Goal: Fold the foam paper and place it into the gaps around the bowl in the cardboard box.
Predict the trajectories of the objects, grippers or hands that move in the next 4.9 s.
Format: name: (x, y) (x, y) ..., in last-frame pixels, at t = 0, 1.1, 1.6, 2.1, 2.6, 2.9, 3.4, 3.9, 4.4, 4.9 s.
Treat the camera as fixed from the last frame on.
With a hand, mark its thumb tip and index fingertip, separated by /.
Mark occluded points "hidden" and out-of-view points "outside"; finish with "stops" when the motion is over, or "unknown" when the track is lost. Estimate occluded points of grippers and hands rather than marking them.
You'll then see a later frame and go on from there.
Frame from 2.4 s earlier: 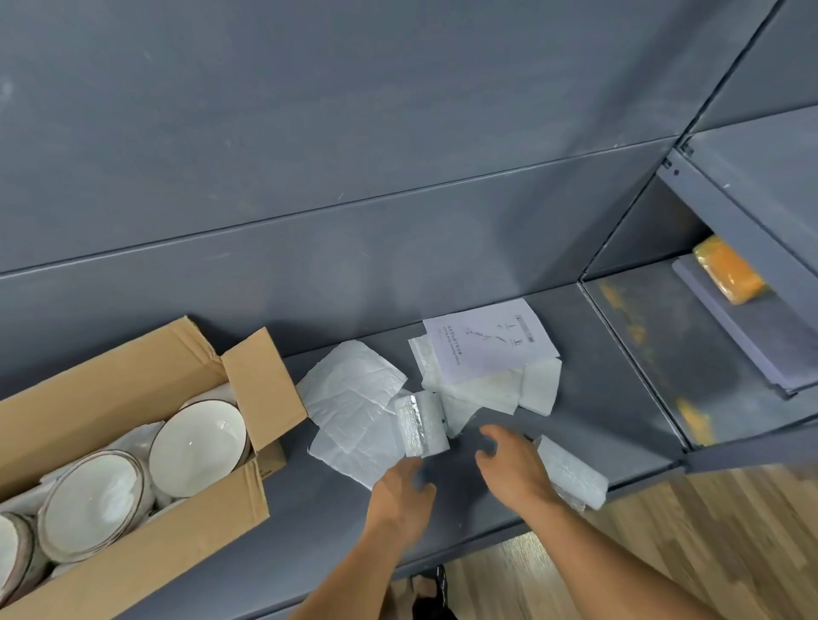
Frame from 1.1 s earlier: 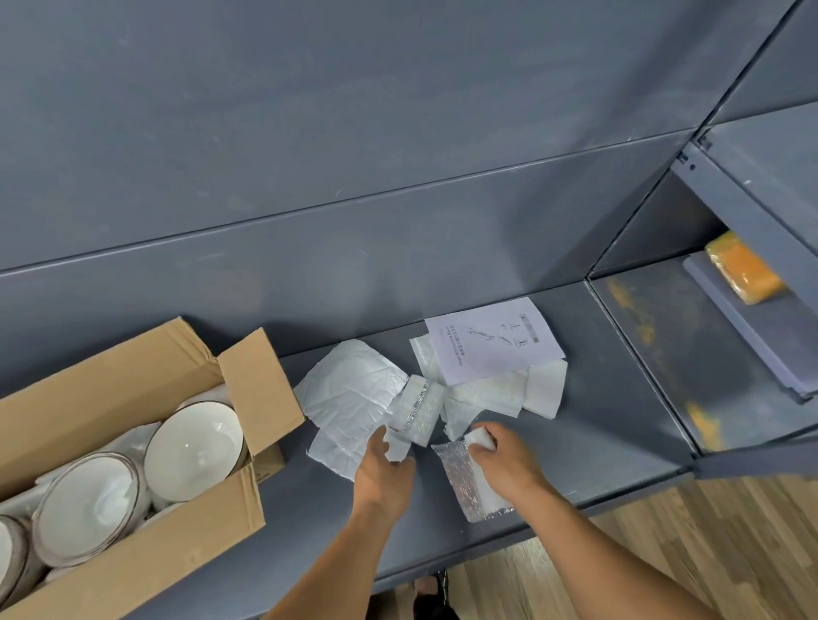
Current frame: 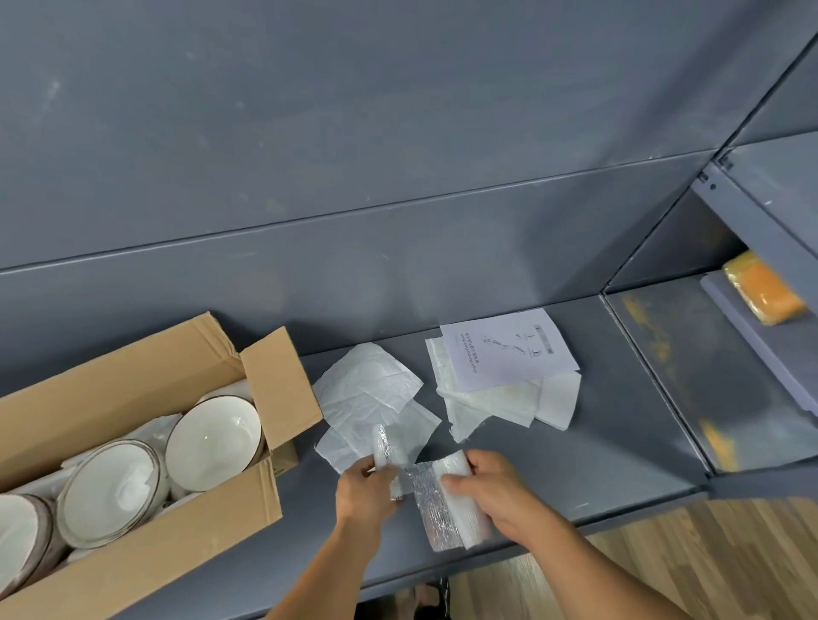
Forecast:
small foam wrap piece: (447, 502) (393, 458) (332, 420) (239, 492) (99, 507) (47, 510) (20, 465) outside outside outside
left hand: (393, 474)/(395, 462) (393, 469)/(403, 469) (366, 462)/(365, 446) (242, 439)/(240, 429) (108, 485)/(118, 499) (59, 506)/(60, 517) outside (24, 543)/(35, 490) (33, 520)/(24, 494) (31, 513)/(10, 482)
right hand: (442, 489)/(444, 479) (392, 444)/(387, 445) (318, 427)/(321, 427) (245, 475)/(215, 491) (125, 486)/(129, 465) (85, 474)/(88, 469) (59, 442)/(90, 444) (40, 440)/(49, 448) (37, 445)/(37, 451) (5, 480)/(25, 476)

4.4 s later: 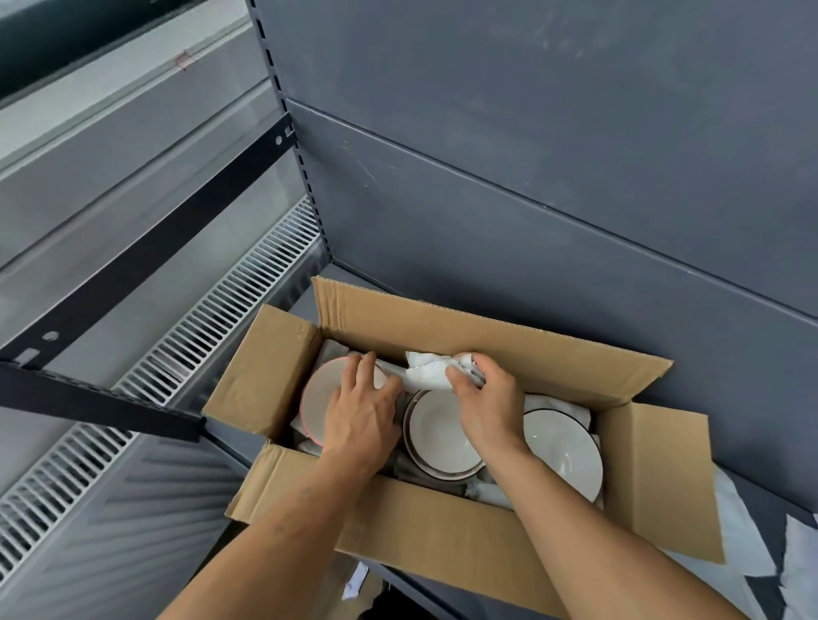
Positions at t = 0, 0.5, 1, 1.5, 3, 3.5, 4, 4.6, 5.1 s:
small foam wrap piece: (437, 372) (399, 365) (396, 366) (394, 370) (400, 388) stops
left hand: (397, 411)/(397, 381) (397, 403)/(393, 363) (396, 404)/(391, 371) (395, 402)/(391, 374) (397, 419)/(395, 361) (394, 419)/(385, 387) (391, 413)/(389, 400) (386, 417)/(384, 411) (408, 447)/(397, 417)
right hand: (450, 365)/(453, 372) (395, 361)/(402, 365) (400, 390)/(404, 388) (402, 386)/(404, 384) (408, 379)/(396, 364) (422, 393)/(414, 408) (416, 408)/(398, 418) (458, 401)/(440, 378) (475, 451)/(460, 428)

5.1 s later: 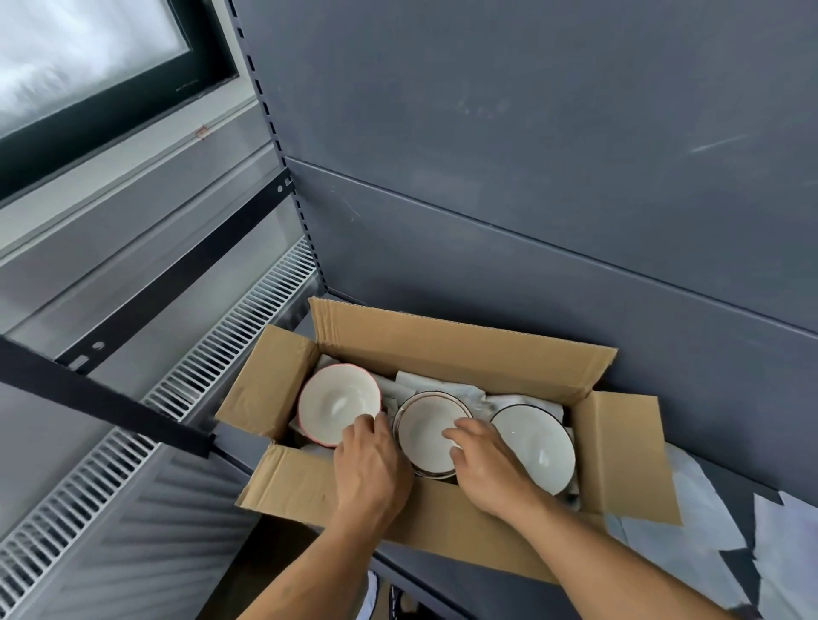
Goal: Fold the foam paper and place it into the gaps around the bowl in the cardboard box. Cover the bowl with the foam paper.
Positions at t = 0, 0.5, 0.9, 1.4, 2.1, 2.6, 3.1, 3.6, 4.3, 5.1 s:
white foam sheet: (702, 504) (702, 504) (702, 504) (702, 504) (702, 504) (752, 512) outside (694, 511) (474, 434) (354, 400)
left hand: (395, 439)/(386, 415) (493, 480)/(481, 469) (630, 547)/(622, 545) outside/(710, 583) (682, 590)/(660, 549) (733, 575)/(669, 544) (774, 560)/(760, 564) (637, 501)/(645, 503) (414, 422)/(418, 420) (308, 400)/(311, 367)
right hand: (456, 441)/(444, 424) (541, 475)/(537, 461) (676, 542)/(657, 521) (774, 614)/(768, 608) (726, 523)/(748, 521) (805, 573)/(786, 568) outside (763, 491)/(740, 478) (521, 410)/(517, 388) (393, 382)/(393, 386)

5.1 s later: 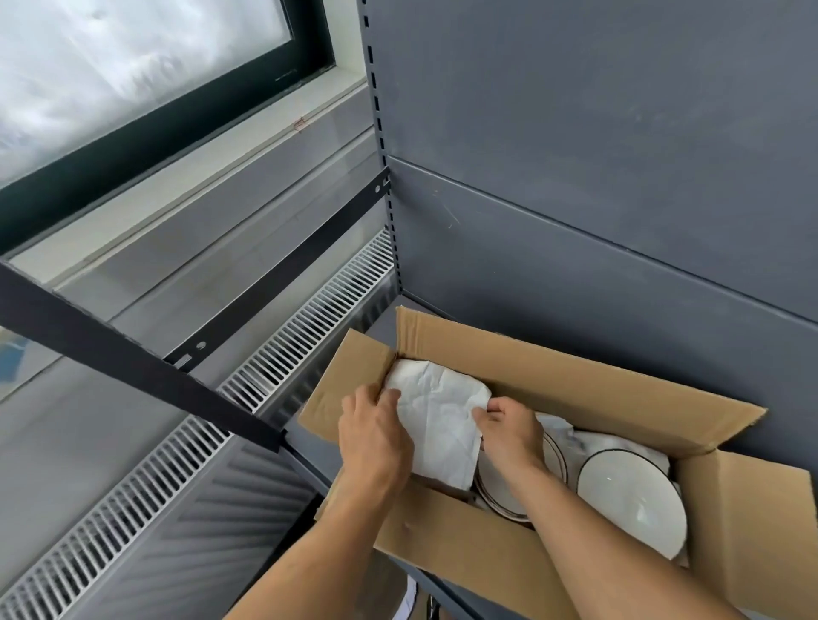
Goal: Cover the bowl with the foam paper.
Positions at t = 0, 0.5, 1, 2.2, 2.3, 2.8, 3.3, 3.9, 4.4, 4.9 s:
white foam sheet: (435, 421) (439, 420) (429, 415) (416, 417) stops
white foam sheet: outside outside outside outside outside outside outside outside outside (794, 574)
left hand: (390, 416)/(394, 381) (413, 436)/(407, 380) (419, 439)/(410, 381) (561, 499)/(551, 480) (609, 524)/(597, 513) outside outside outside outside (706, 570)/outside
right hand: (477, 406)/(478, 410) (445, 431)/(456, 395) (426, 445)/(446, 392) (612, 503)/(608, 480) (666, 526)/(658, 505) outside outside outside outside outside

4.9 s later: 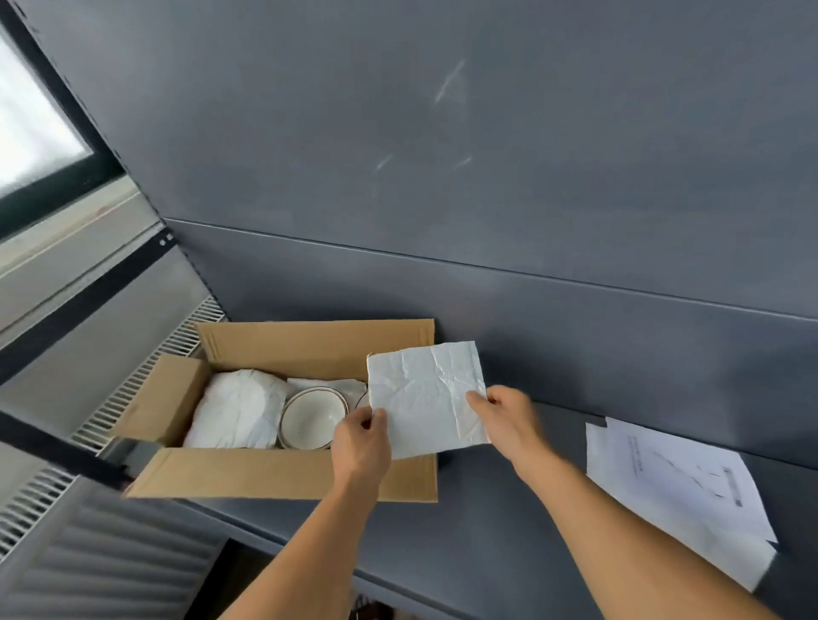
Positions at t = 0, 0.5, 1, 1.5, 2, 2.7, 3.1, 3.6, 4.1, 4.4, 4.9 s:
white foam sheet: (428, 399) (360, 405) (335, 408) (325, 419) (324, 422) (325, 423) (311, 415) stops
left hand: (377, 413)/(382, 434) (303, 406)/(307, 406) (277, 398)/(278, 393) (265, 408)/(273, 412) (302, 423)/(296, 375) (297, 424)/(289, 383) (362, 413)/(367, 414) (532, 492)/(533, 509) (592, 541)/(582, 532) (599, 534)/(604, 534) (615, 536)/(611, 533)
right hand: (473, 394)/(489, 416) (393, 394)/(392, 397) (364, 402)/(374, 412) (350, 411)/(360, 416) (324, 422)/(333, 376) (328, 423)/(342, 379) (394, 402)/(404, 416) (581, 478)/(588, 507) (682, 555)/(707, 571) (684, 533)/(714, 564) (670, 539)/(681, 544)

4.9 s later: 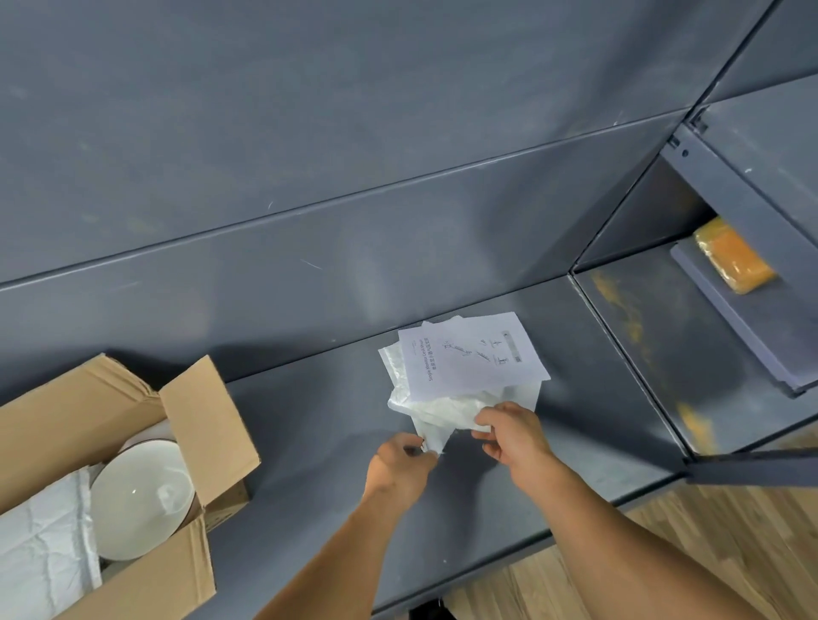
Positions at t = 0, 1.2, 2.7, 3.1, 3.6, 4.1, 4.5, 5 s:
white foam sheet with label: (452, 408) (333, 461) (128, 498) (127, 498) (133, 493) (131, 496) (133, 496) (135, 490)
left hand: (434, 453)/(432, 449) (260, 474)/(254, 451) (37, 581)/(62, 539) (59, 570)/(68, 530) (115, 550)/(56, 481) (115, 550)/(58, 481) (117, 550)/(58, 482) (77, 556)/(60, 502)
right hand: (477, 420)/(485, 420) (375, 425)/(359, 420) (161, 472)/(159, 450) (178, 481)/(171, 478) (117, 557)/(99, 464) (135, 550)/(109, 457) (141, 546)/(117, 450) (123, 540)/(97, 487)

